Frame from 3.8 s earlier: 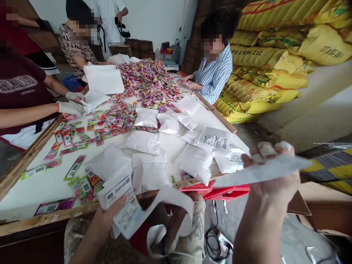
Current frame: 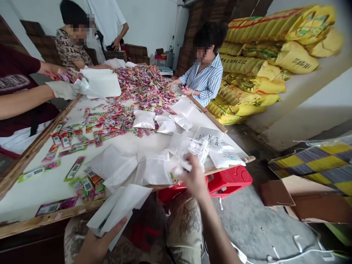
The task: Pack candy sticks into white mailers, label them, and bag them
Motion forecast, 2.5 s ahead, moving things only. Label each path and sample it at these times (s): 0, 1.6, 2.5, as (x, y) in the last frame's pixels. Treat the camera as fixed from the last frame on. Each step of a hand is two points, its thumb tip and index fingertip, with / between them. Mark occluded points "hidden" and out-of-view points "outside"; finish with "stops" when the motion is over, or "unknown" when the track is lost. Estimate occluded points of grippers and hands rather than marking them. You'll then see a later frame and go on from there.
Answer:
stack of shipping labels: hidden (108, 205) (96, 235)
white shipping label: (194, 149) (201, 142) (201, 142)
filled white mailer: (188, 150) (199, 144) (199, 144)
filled white mailer: (155, 169) (155, 169) (149, 158)

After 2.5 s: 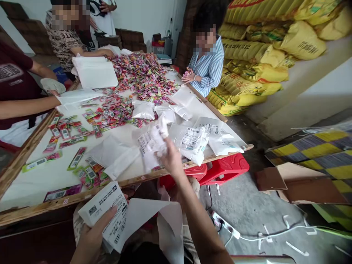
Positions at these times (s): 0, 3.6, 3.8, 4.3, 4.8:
stack of shipping labels: (106, 213) (86, 186) (108, 181) (124, 172) (109, 160)
white shipping label: (150, 139) (208, 129) stops
white shipping label: hidden (136, 208) (126, 187) (128, 179) (122, 166)
filled white mailer: (151, 144) (204, 131) stops
left hand: (121, 205)/(117, 196) (101, 180)/(103, 167) (109, 174)/(103, 164) (130, 168)/(129, 167) (113, 157)/(110, 154)

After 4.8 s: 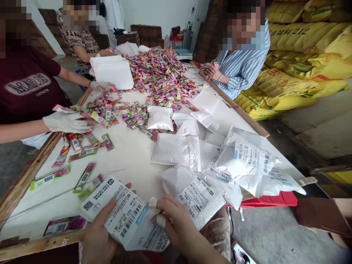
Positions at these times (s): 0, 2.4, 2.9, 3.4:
stack of shipping labels: (113, 207) hidden hidden (179, 260)
white shipping label: (129, 216) (184, 155) (254, 176) (221, 188)
filled white mailer: (176, 150) (174, 153) (244, 152) (206, 180)
right hand: (157, 220)/(146, 207) (190, 150)/(194, 147) (254, 174)/(249, 169) (222, 186)/(226, 183)

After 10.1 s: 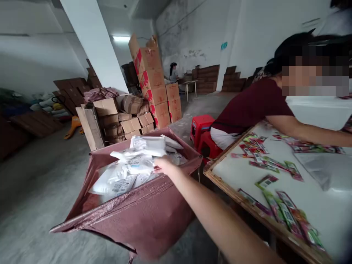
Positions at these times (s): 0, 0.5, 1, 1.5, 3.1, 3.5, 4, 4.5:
right hand: (149, 164)/(149, 161) (145, 170)/(147, 164) unknown

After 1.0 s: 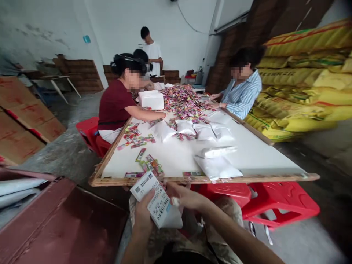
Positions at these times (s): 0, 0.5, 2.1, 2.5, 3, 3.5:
stack of shipping labels: (153, 197) (183, 192) (190, 177) (185, 181) (170, 187) hidden
white shipping label: hidden hidden (201, 192) (191, 188) (234, 149) (220, 161)
left hand: (156, 188)/(155, 183) (186, 180)/(186, 182) (196, 190)/(190, 171) (190, 180)/(185, 176) (176, 184)/(169, 181) unknown

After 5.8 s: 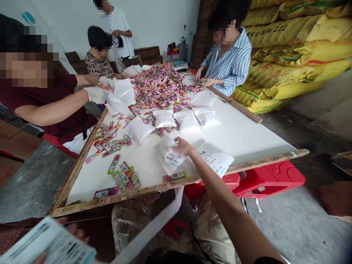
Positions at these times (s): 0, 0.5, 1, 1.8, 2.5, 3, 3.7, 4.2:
stack of shipping labels: hidden hidden (99, 213) (131, 225) (108, 215) (114, 212) (121, 208) (138, 177)
white shipping label: (175, 155) (192, 166) stops
white shipping label: hidden hidden (106, 220) (158, 236) (182, 166) (149, 148) (147, 160) (150, 159)
filled white mailer: (171, 154) (188, 170) stops
filled white mailer: (187, 120) (186, 116) (154, 153) (158, 167) (158, 167) (158, 167) (150, 172) (156, 171)
right hand: (171, 152)/(174, 142) (181, 134)/(180, 123) (174, 149)/(165, 151) (178, 259)/(157, 217) (191, 148)/(195, 148) (153, 139)/(156, 137) (144, 157)/(146, 154) (147, 159)/(151, 155)

